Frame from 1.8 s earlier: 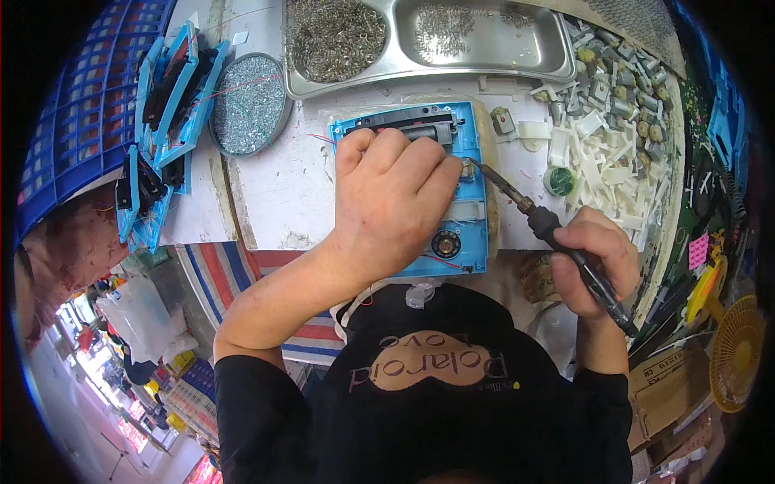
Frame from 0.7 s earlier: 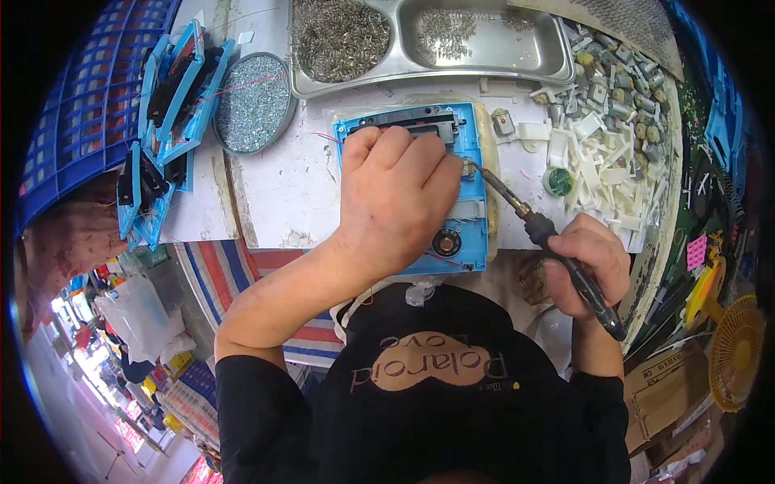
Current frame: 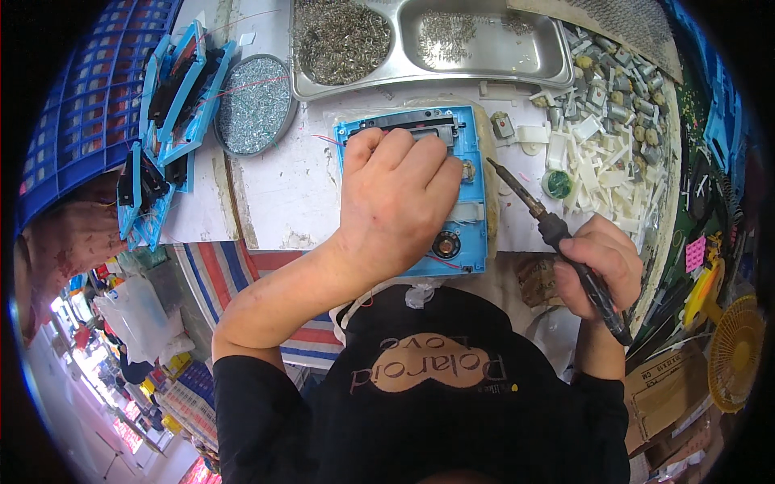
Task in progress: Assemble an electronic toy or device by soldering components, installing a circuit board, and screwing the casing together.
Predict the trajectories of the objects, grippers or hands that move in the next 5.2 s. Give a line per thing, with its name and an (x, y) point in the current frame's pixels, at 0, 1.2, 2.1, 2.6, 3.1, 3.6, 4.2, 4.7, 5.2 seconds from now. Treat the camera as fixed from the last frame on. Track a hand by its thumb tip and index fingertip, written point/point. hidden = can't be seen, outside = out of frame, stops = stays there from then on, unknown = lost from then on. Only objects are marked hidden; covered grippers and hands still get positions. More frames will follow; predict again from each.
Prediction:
black soldering iron: (562, 242) (577, 239) (572, 222) (455, 85) (416, 86) (435, 95) (523, 164) (510, 237) (502, 234)
thin red wire: hidden (377, 155) (377, 155) (396, 140) (395, 148) (406, 150) (409, 165) (411, 157) (408, 158)
left hand: (439, 180)/(452, 170) (384, 164)/(373, 116) (367, 176)/(361, 167) (392, 158)/(394, 145) (403, 160)/(399, 145) (403, 162)/(400, 150) (409, 171)/(399, 167) (400, 169)/(393, 165) (401, 166)/(390, 165)
right hand: (551, 258)/(566, 241) (569, 258)/(583, 239) (567, 248)/(584, 218) (437, 153)/(430, 66) (412, 142)/(387, 70) (423, 145)/(404, 79) (493, 201)/(516, 158) (498, 252)/(505, 235) (493, 245)/(498, 230)

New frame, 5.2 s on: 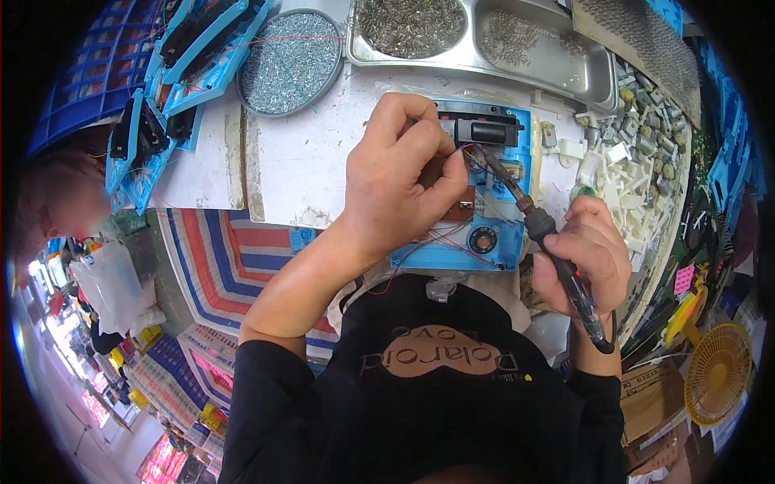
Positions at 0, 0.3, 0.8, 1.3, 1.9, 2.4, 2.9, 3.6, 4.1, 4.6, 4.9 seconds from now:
black soldering iron: (549, 237) (544, 236) (548, 241) (558, 239) (561, 239) (547, 228) (548, 229) (564, 240) (567, 241) (567, 241) (597, 243)
left hand: (452, 153)/(445, 151) (453, 151)/(446, 149) (453, 151)/(446, 149) (448, 159)/(449, 145) (459, 159)/(450, 158) (458, 158)/(449, 157) (456, 158)/(449, 152) (455, 155)/(450, 152) (459, 157)/(448, 152) (455, 156)/(446, 152) (464, 182)/(470, 168)
right hand: (534, 247)/(551, 234) (532, 240)/(543, 236) (535, 247)/(548, 241) (542, 245)/(558, 238) (546, 246)/(562, 236) (537, 232)/(546, 222) (534, 235)/(545, 222) (551, 249)/(567, 237) (556, 253)/(575, 239) (555, 254)/(576, 238) (584, 258)/(607, 241)

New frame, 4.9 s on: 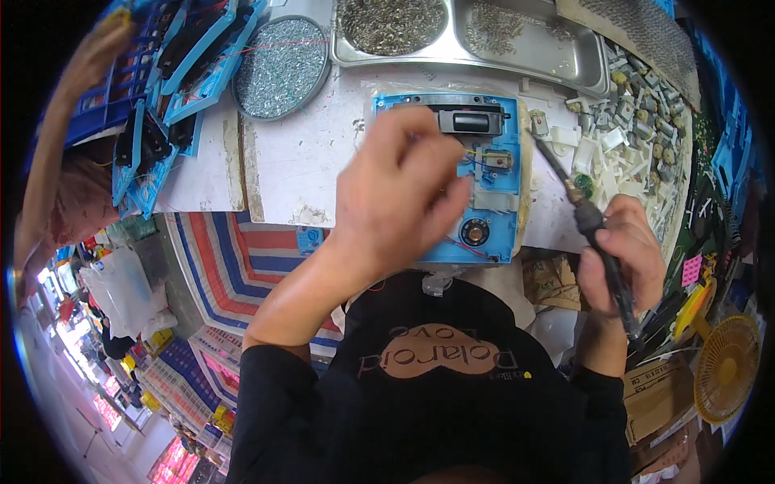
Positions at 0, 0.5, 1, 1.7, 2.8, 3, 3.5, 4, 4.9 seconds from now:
black soldering iron: (592, 230) (617, 206) (628, 282) (569, 270) (603, 284) (596, 279) (601, 277) (587, 275) (633, 301)
left hand: (452, 173)/(455, 158) (477, 207)/(491, 197) (461, 213)/(471, 205) (453, 217)/(467, 209) (455, 219)/(471, 211) (459, 219)/(477, 213) (456, 221)/(474, 212) (455, 224)/(474, 215) (450, 227)/(470, 216)
right hand: (580, 246)/(602, 227) (569, 223)/(601, 184) (615, 293)/(627, 266) (559, 278)/(568, 260) (581, 288)/(592, 264) (574, 288)/(583, 266) (578, 288)/(590, 265) (560, 284)/(569, 266) (629, 305)/(640, 278)

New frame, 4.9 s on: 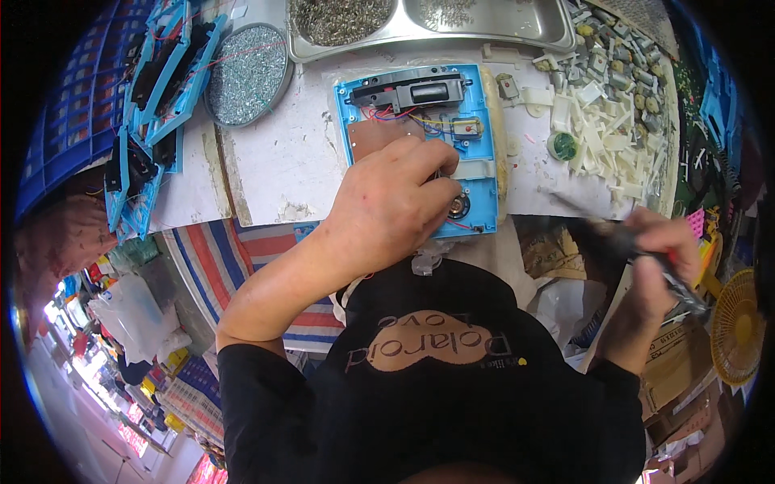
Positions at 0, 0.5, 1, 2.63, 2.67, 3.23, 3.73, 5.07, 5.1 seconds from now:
black soldering iron: (630, 248) (752, 256) hidden hidden hidden (752, 181) hidden hidden hidden
left hand: (435, 203)/(453, 189) (431, 195)/(448, 184) (412, 180)/(426, 167) (438, 161)/(461, 133) (438, 160)/(462, 133) (420, 172)/(444, 135) (423, 170)/(452, 138) (185, 124)/(188, 85) (193, 129)/(195, 90)
right hand: (632, 266)/(641, 237) (753, 281)/(752, 277) (693, 216)/(701, 193) (487, 129)/(502, 118) (487, 128)/(502, 118) (588, 74)/(588, 78) unknown

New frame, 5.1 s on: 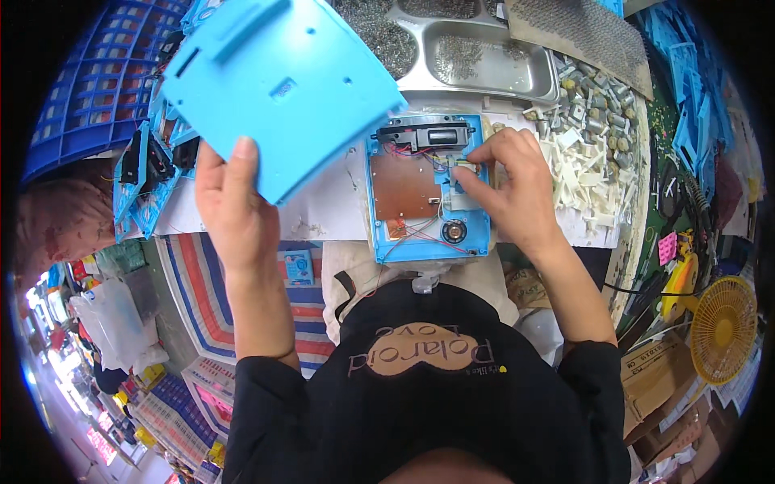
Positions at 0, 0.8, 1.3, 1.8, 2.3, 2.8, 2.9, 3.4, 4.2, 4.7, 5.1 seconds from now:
blue plastic casing cover: (282, 90) (395, 116) (434, 185) (425, 184) stops
small silver screw: hidden hidden hidden hidden hidden hidden hidden hidden (472, 116) (443, 164) (478, 105)
left hand: (236, 141)/(236, 106) (362, 170)/(350, 120) (415, 209)/(368, 136) (399, 219)/(363, 164) (379, 234)/(375, 194) (297, 114)/(291, 109) (301, 112)/(294, 112) (284, 99)/(275, 106) (346, 146)/(341, 159) (430, 170)/(440, 167) (370, 160)/(373, 152)
right hand: (464, 172)/(476, 158) (498, 174)/(521, 109) (489, 227)/(502, 181) (480, 233)/(479, 184) (481, 228)/(471, 184) (368, 111)/(375, 101) (314, 91)/(312, 85) (297, 85)/(301, 78) (480, 115)/(482, 110) (444, 171)/(445, 154) (489, 115)/(487, 106)

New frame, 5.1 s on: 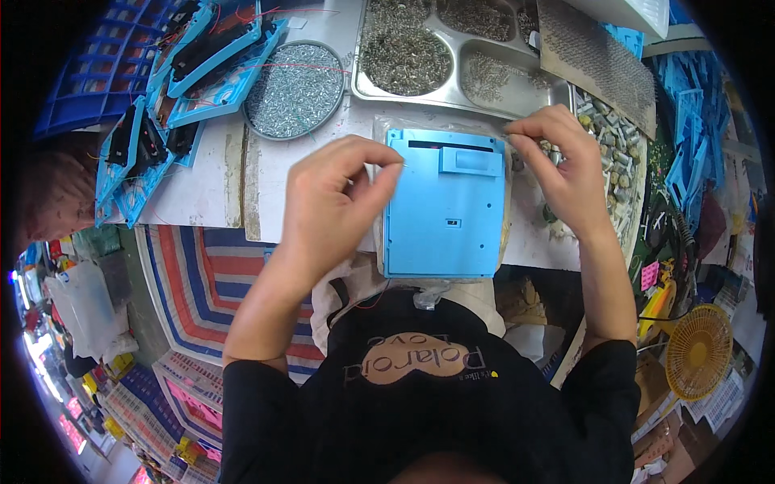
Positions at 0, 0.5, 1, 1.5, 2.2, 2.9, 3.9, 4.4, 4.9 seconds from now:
gray electric screwdriver: hidden hidden hidden hidden hidden hidden hidden outside (656, 294)
small silver screw: (505, 133) (487, 137) (551, 174) (512, 143) hidden hidden hidden hidden hidden
left hand: (394, 174)/(397, 166) (379, 166)/(384, 156) (448, 200)/(460, 190) (410, 161)/(417, 142) (299, 103)/(289, 107) (447, 220)/(449, 210) (458, 287)/(469, 277) (443, 234)/(443, 226) (455, 244)/(462, 236)
right hand: (515, 145)/(513, 135) (506, 143)/(501, 132) (559, 192)/(561, 175) (528, 157)/(527, 144) (304, 74)/(312, 77) (478, 252)/(486, 242) (473, 298)/(472, 284) unknown

